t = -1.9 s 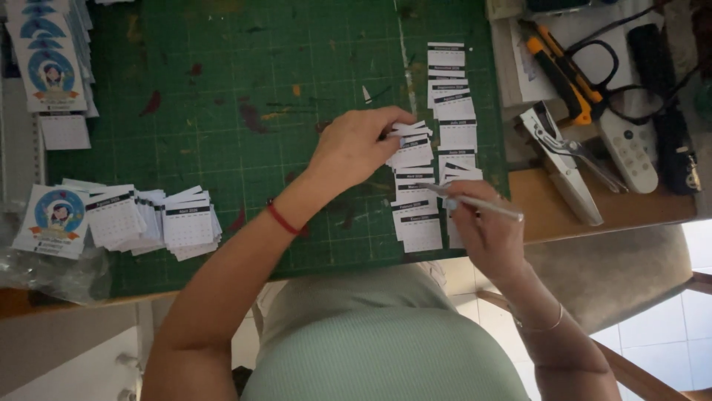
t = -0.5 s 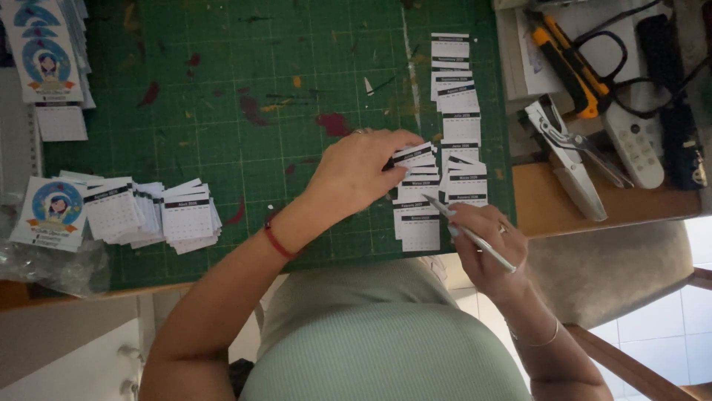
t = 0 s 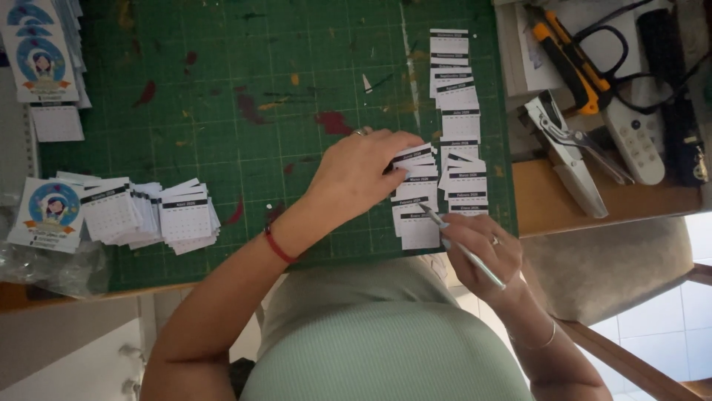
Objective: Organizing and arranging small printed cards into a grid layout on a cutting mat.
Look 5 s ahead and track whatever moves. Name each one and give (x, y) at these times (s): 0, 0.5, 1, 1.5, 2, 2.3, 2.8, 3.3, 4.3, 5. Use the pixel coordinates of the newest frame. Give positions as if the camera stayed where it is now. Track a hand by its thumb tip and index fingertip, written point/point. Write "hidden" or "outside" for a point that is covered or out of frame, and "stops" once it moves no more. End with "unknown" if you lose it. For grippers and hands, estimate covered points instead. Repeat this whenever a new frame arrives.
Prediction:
silver craft knife: (463, 247) (467, 268) (458, 250) (495, 265) (502, 228) (414, 153) (384, 150) (408, 141) (384, 144) (387, 139)
set of small calendar cards: (416, 196) (418, 194) (418, 190) (397, 151) (386, 151) (384, 156) (374, 158) (374, 161) (368, 156) (369, 154)
left hand: (404, 168)/(421, 140) (400, 170)/(421, 143) (405, 185)/(427, 149) (371, 153)/(391, 131) (364, 169)/(373, 146) (366, 173)/(372, 149) (364, 169)/(365, 149) (362, 168)/(363, 151) (354, 160)/(356, 134) (352, 154)/(361, 142)
right hand: (448, 235)/(442, 230) (451, 259)/(449, 250) (445, 241)/(441, 233) (467, 247)/(469, 242) (471, 220)/(465, 220) (422, 167)/(419, 125) (395, 160)/(390, 146) (415, 157)/(406, 119) (393, 154)/(383, 146) (398, 154)/(388, 141)

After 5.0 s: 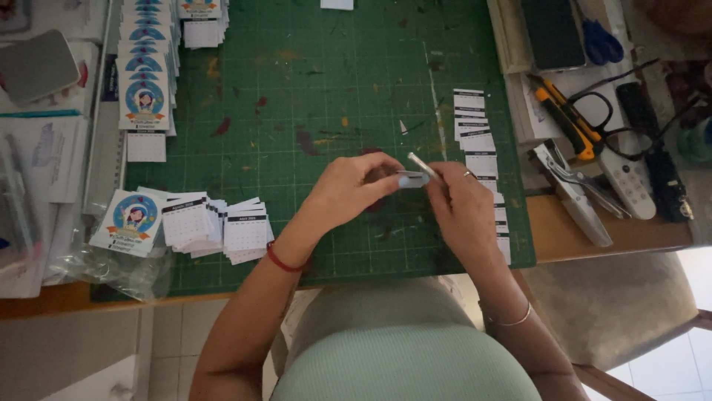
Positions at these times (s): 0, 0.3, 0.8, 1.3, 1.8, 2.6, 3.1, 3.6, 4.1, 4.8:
silver craft knife: (425, 168) (430, 168) (432, 166) (424, 164) (426, 154) outside outside outside (518, 54) (504, 63)
set of small calendar cards: (411, 179) (409, 180) (410, 174) (409, 174) (411, 172) outside outside hidden hidden hidden
left hand: (400, 177)/(404, 169) (395, 183)/(401, 172) (390, 178)/(399, 171) (393, 177)/(398, 175) (394, 175)/(396, 176) (342, 293)/(362, 273) (348, 290)/(368, 267) (380, 272)/(408, 251) (459, 258)/(474, 256) (481, 278)/(499, 251)
right hand: (435, 181)/(425, 170) (435, 183)/(429, 161) (434, 181)/(426, 166) (432, 178)/(422, 166) (435, 165)/(434, 156) outside outside unknown

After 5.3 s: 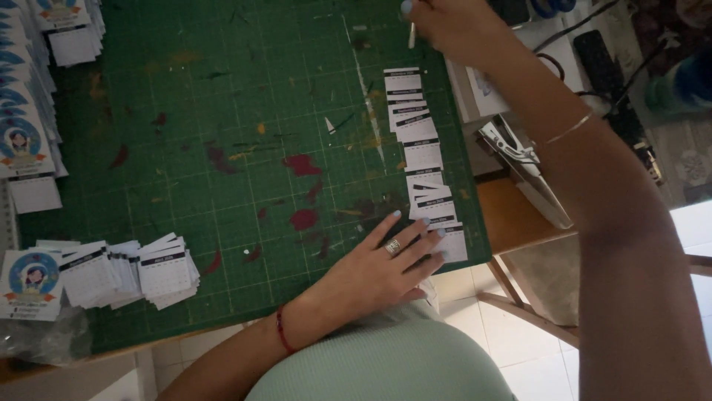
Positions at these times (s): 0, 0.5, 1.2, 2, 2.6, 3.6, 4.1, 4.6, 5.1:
silver craft knife: (413, 22) (403, 23) (407, 38) (399, 66) (392, 91) (402, 114) (460, 91) (504, 263) (485, 259)
set of small calendar cards: (424, 163) (424, 165) (426, 181) (427, 194) (430, 206) (434, 210) (436, 211) (431, 209) (431, 202)
left hand: (416, 293)/(442, 257) (418, 291)/(441, 255) (418, 292)/(440, 256) (417, 290)/(441, 257) (420, 289)/(439, 256) (408, 230)/(402, 181) (412, 177)/(422, 164) (411, 179)/(422, 157) (414, 188)/(422, 154)
right hand: (411, 11)/(427, 28) (396, 13)/(419, 25) (399, 47)/(419, 61) (395, 81)/(416, 95) (391, 108)/(414, 117) (403, 137)/(420, 144) (447, 108)/(450, 123) (480, 259)/(475, 250) (471, 251)/(463, 244)

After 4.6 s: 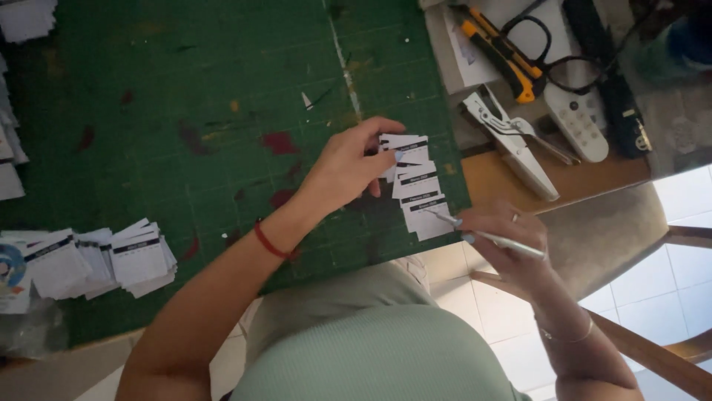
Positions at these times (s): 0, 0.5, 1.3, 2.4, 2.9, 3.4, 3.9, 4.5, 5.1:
silver craft knife: (489, 237) (470, 233) (503, 247) (341, 152) (328, 163) (316, 186) (323, 180) (314, 193) (370, 78)
set of small calendar cards: (415, 185) (415, 177) (403, 160) (311, 156) (309, 160) (307, 162) (313, 159) (311, 161) (327, 124)
left hand: (393, 152)/(404, 130) (395, 162)/(404, 127) (385, 167)/(386, 96) (290, 177)/(285, 137) (292, 179)/(292, 141) (289, 180)/(291, 142) (294, 179)/(299, 146) (299, 176)/(306, 156) (280, 173)/(284, 150)
right hand: (466, 234)/(460, 225) (456, 227)/(448, 220) (467, 249)/(460, 225) (331, 164)/(322, 143) (326, 171)/(315, 137) (329, 183)/(303, 140) (329, 186)/(323, 145) (332, 190)/(304, 157) (342, 118)/(331, 108)

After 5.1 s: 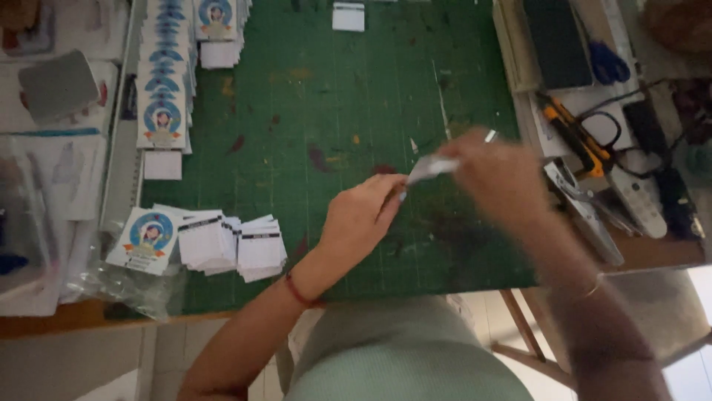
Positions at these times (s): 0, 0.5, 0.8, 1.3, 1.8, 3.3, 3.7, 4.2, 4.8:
silver craft knife: (487, 138) outside outside outside hidden (412, 32) (416, 28) (416, 35) (410, 31)
set of small calendar cards: (432, 168) outside outside outside outside outside stops
left hand: (398, 199)/(404, 181) (371, 267)/(384, 243) (356, 280)/(376, 257) (357, 277)/(375, 252) (355, 276)/(374, 251) (342, 43)/(356, 18) (336, 41)/(346, 8) (335, 37)/(353, 17) (336, 34)/(347, 34)
right hand: (455, 164)/(448, 155) outside outside outside outside (417, 26)/(408, 22) (432, 28)/(419, 23) (434, 39)/(424, 30) (435, 35)/(422, 26)

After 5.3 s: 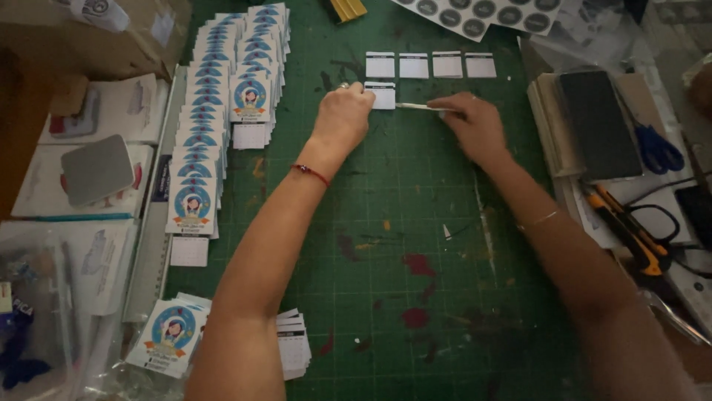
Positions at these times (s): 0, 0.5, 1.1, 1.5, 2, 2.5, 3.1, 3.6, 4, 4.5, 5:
silver craft knife: (427, 107) (415, 101) (416, 98) (416, 99) (417, 100) (434, 87) (447, 208) (550, 292) (542, 291) (536, 318) hidden
set of small calendar cards: (380, 96) (381, 87) (352, 60) (356, 63) (355, 65) (355, 74) (355, 74) hidden hidden hidden hidden
left hand: (356, 105)/(366, 107) (368, 97)/(368, 99) (336, 73)/(343, 71) (334, 73)/(337, 83) (358, 78)/(336, 64) (352, 70)/(324, 48) (343, 235)/(323, 191) (253, 372)/(243, 316) outside/(155, 400) outside/(171, 390) (182, 390)/(184, 377)
right hand: (445, 112)/(433, 104) (436, 109)/(425, 97) (439, 111)/(426, 97) (439, 110)/(425, 97) (438, 110)/(426, 98) (447, 105)/(443, 97) (464, 216)/(459, 207) (551, 302)/(564, 310) (544, 301)/(578, 290) (450, 316)/(453, 284) (310, 348)/(300, 316)

